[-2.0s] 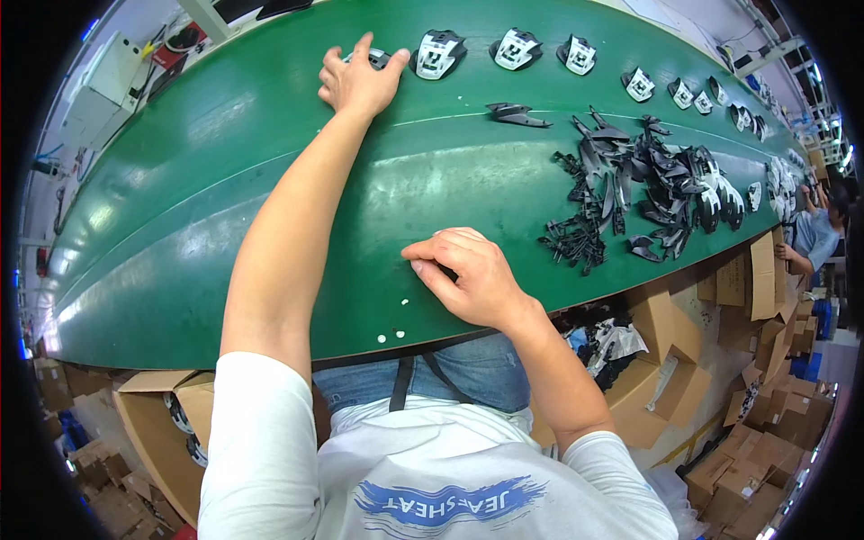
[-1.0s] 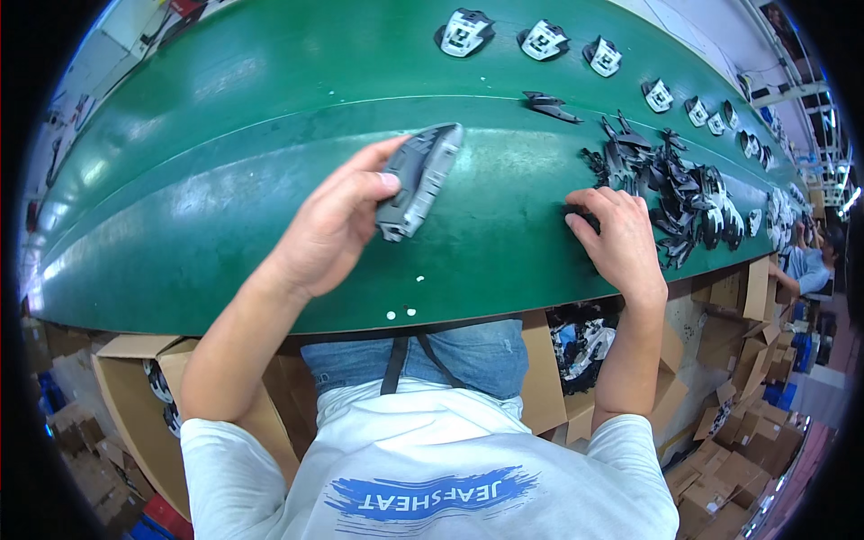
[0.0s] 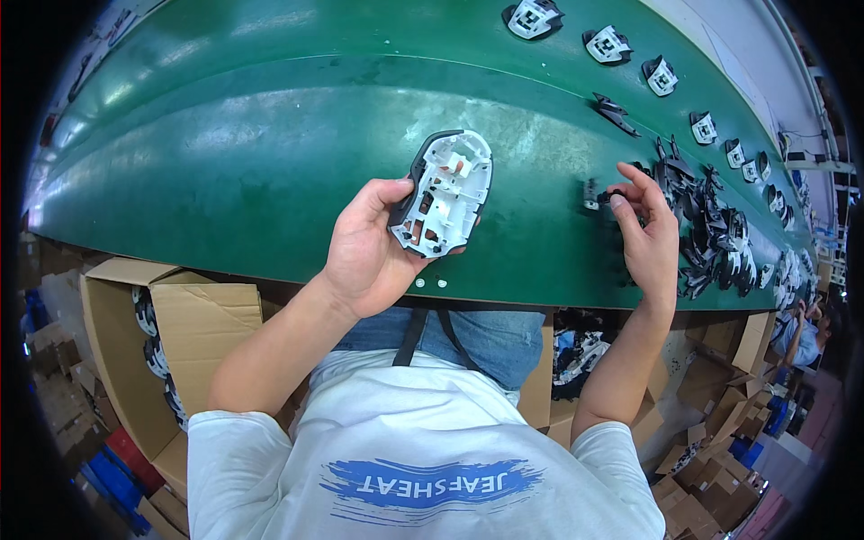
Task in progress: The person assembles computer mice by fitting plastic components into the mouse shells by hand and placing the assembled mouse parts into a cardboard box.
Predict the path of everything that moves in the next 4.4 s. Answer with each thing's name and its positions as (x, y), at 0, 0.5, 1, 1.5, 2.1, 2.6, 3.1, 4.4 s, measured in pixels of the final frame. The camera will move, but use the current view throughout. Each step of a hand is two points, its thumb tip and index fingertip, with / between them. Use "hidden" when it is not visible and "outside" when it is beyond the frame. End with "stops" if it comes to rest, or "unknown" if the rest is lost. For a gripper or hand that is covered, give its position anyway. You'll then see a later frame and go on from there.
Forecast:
black and white mouse shell: (443, 193) (464, 219) (448, 224) (460, 229) (456, 239) (458, 251) (514, 248) (469, 236)
small black plastic button insert: (614, 198) (572, 225) (499, 261) (460, 243) (451, 247) (451, 263) (520, 244) (466, 240)
left hand: (399, 180)/(455, 168) (416, 206)/(473, 195) (394, 215)/(457, 196) (403, 217)/(469, 200) (425, 283)/(454, 163) (444, 296)/(473, 183) (465, 321)/(461, 194) (450, 253)/(455, 214)
right hand: (617, 199)/(619, 172) (582, 231)/(584, 198) (503, 269)/(494, 246) (484, 252)/(485, 236) (473, 264)/(483, 261) (475, 274)/(483, 265) (546, 221)/(534, 177) (477, 257)/(493, 183)

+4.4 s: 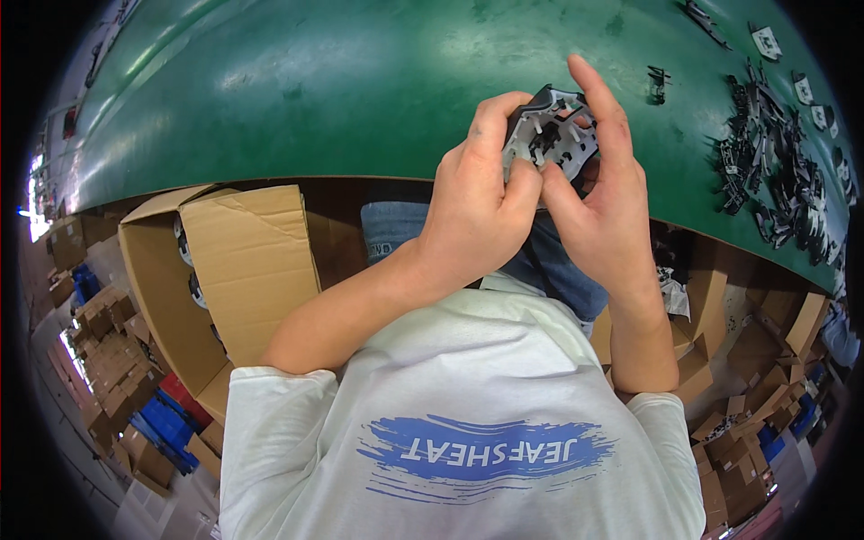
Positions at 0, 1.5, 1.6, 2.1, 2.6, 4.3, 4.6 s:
black and white mouse shell: (549, 135) (600, 247) (595, 232) (585, 144) (586, 134) (212, 315) (224, 292)
small black plastic button insert: (545, 140) hidden hidden (574, 127) hidden hidden hidden
left hand: (525, 157)/(529, 107) (569, 246)/(565, 176) (569, 234)/(563, 147) (539, 139)/(562, 111) (516, 115)/(572, 100) (229, 324)/(201, 318) (245, 301)/(212, 290)
right hand: (559, 163)/(579, 68) (594, 245)/(617, 167) (584, 236)/(615, 147) (574, 179)/(608, 61) (576, 171)/(598, 67) (647, 182)/(644, 132) (642, 141)/(636, 96)

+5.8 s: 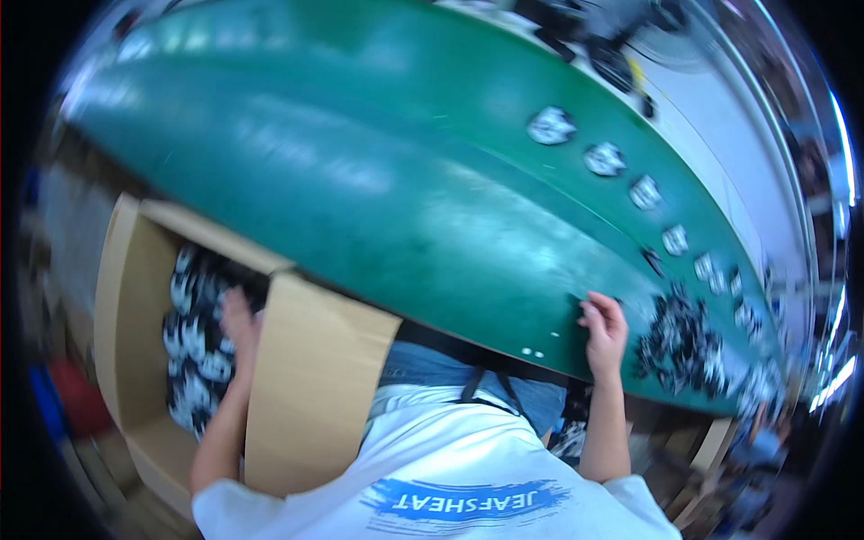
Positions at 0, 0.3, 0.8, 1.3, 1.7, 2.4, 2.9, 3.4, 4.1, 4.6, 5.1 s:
black and white mouse shell: (551, 127) (551, 127) (552, 87) (494, 129) (529, 92) (584, 204) (600, 238) (596, 236) (606, 227) (614, 227) (605, 234)
small black plastic button insert: (648, 306) (648, 306) (648, 306) (661, 236) (669, 239) (682, 245) (681, 234) (676, 236) (670, 228) (663, 229) (663, 235)
left hand: (256, 308)/(236, 288) (266, 166)/(245, 125) (627, 132)/(625, 97) (623, 160)/(616, 155) (660, 154)/(658, 152) (675, 183)/(687, 182) (694, 223)/(692, 214) (689, 228)/(690, 218) (679, 237)/(680, 205) (661, 233)/(673, 202) (679, 241)/(678, 216)
right hand: (592, 307)/(592, 294) (619, 312)/(618, 300) (675, 309)/(682, 302) (668, 257)/(670, 251) (675, 241)/(671, 228) (699, 247)/(702, 240) (694, 241)/(699, 239) (690, 238)/(694, 236) (678, 244)/(697, 219) (670, 241)/(696, 216) (672, 250)/(688, 220)

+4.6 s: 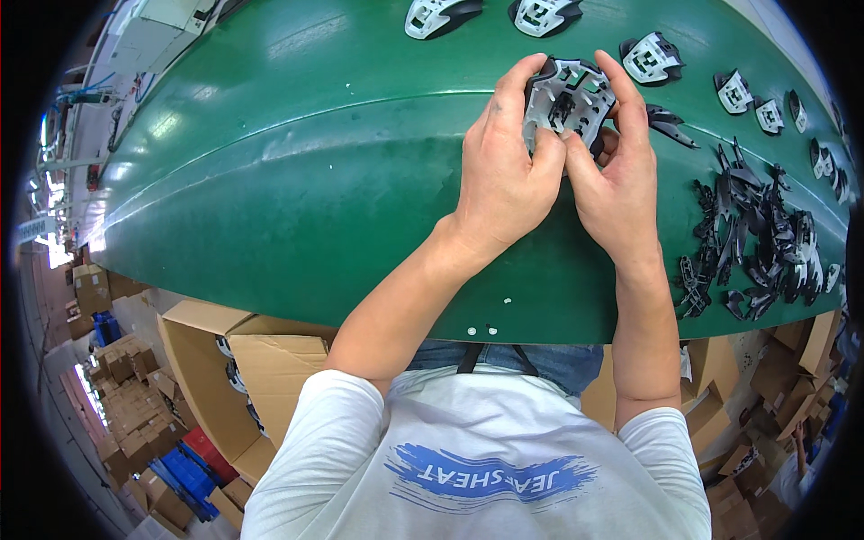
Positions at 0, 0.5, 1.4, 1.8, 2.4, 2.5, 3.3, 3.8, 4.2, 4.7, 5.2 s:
black and white mouse shell: (567, 107) (560, 136) (368, 332) (217, 403) hidden hidden hidden hidden hidden hidden hidden
black and white mouse shell: (441, 13) (441, 13) (441, 13) (441, 13) (441, 13) (441, 13) (382, 6) (438, 233) (478, 323) (492, 335) (494, 338)
small black plastic button insert: (562, 109) (554, 130) (367, 326) hidden hidden hidden hidden hidden hidden hidden hidden
small black plastic button insert: hidden hidden hidden hidden hidden hidden (650, 237) (614, 293) (469, 361) (478, 367) (478, 364)
left hand: (542, 127)/(533, 61) (544, 147)/(547, 83) (292, 330)/(351, 274) (213, 412)/(209, 397) (294, 373)/(285, 360) (282, 383)/(273, 369) (408, 9)/outside (364, 202)/(451, 182) (412, 353)/(473, 300) (440, 363)/(489, 314) (429, 355)/(487, 318)
right hand: (572, 131)/(600, 55) (567, 154)/(590, 71) (482, 300)/(460, 207) (689, 252)/(700, 188) (690, 308)/(688, 265) (693, 301)/(688, 268) (655, 250)/(666, 226) (619, 292)/(622, 271) (483, 358)/(491, 348) (491, 360)/(492, 370) (513, 376)/(517, 350)

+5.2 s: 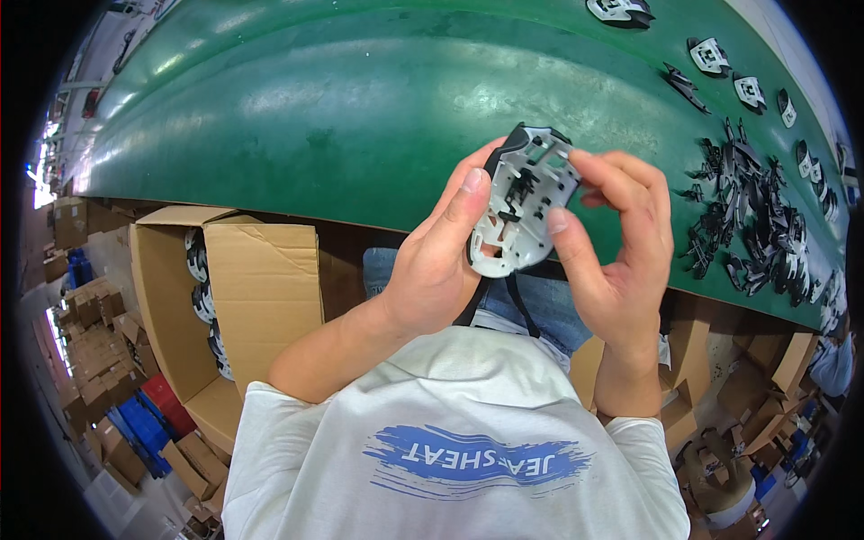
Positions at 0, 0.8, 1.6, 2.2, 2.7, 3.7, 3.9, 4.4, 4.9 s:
black and white mouse shell: (522, 200) (527, 199) (533, 217) (376, 198) hidden hidden hidden hidden hidden
small black plastic button insert: (520, 190) (520, 201) (526, 208) (382, 190) hidden hidden hidden hidden hidden
small black plastic button insert: hidden hidden hidden hidden hidden (567, 54) (583, 84) (567, 66) (604, 45)
left hand: (468, 169)/(529, 149) (496, 224)/(501, 149) (519, 232)/(519, 151) (301, 174)/(381, 146) (181, 243)/(180, 229) (150, 87)/(146, 77) outside outside outside
right hand: (555, 217)/(573, 153) (526, 225)/(555, 150) (562, 250)/(559, 142) (535, 211)/(528, 149) (667, 164)/(676, 158) (581, 64)/(575, 52) (593, 88)/(590, 81) (575, 71)/(574, 63) (612, 48)/(612, 39)

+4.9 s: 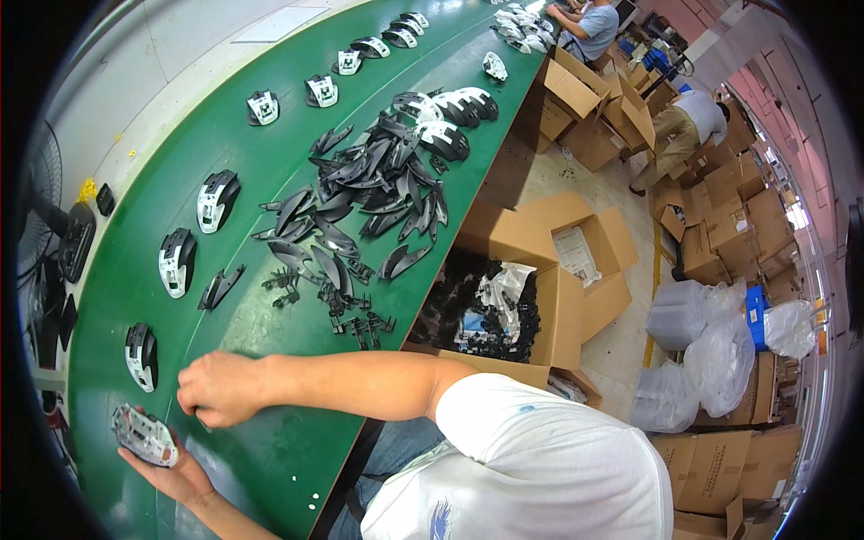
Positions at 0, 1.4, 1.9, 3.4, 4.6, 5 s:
black and white mouse shell: (144, 435) (222, 426) (222, 431) (225, 423) (234, 422) (238, 423)
small black plastic button insert: (207, 425) (200, 447) (202, 455) (204, 443) (212, 441) (216, 444)
left hand: (123, 451)/(122, 418) (179, 449)/(183, 415) (180, 457)/(182, 424) (220, 454)/(191, 422) (227, 450)/(195, 417) (231, 453)/(191, 418)
right hand: (209, 418)/(202, 412) (207, 439)/(188, 439) (207, 445)/(188, 445) (210, 436)/(190, 435) (213, 433)/(201, 434) (218, 433)/(205, 434)

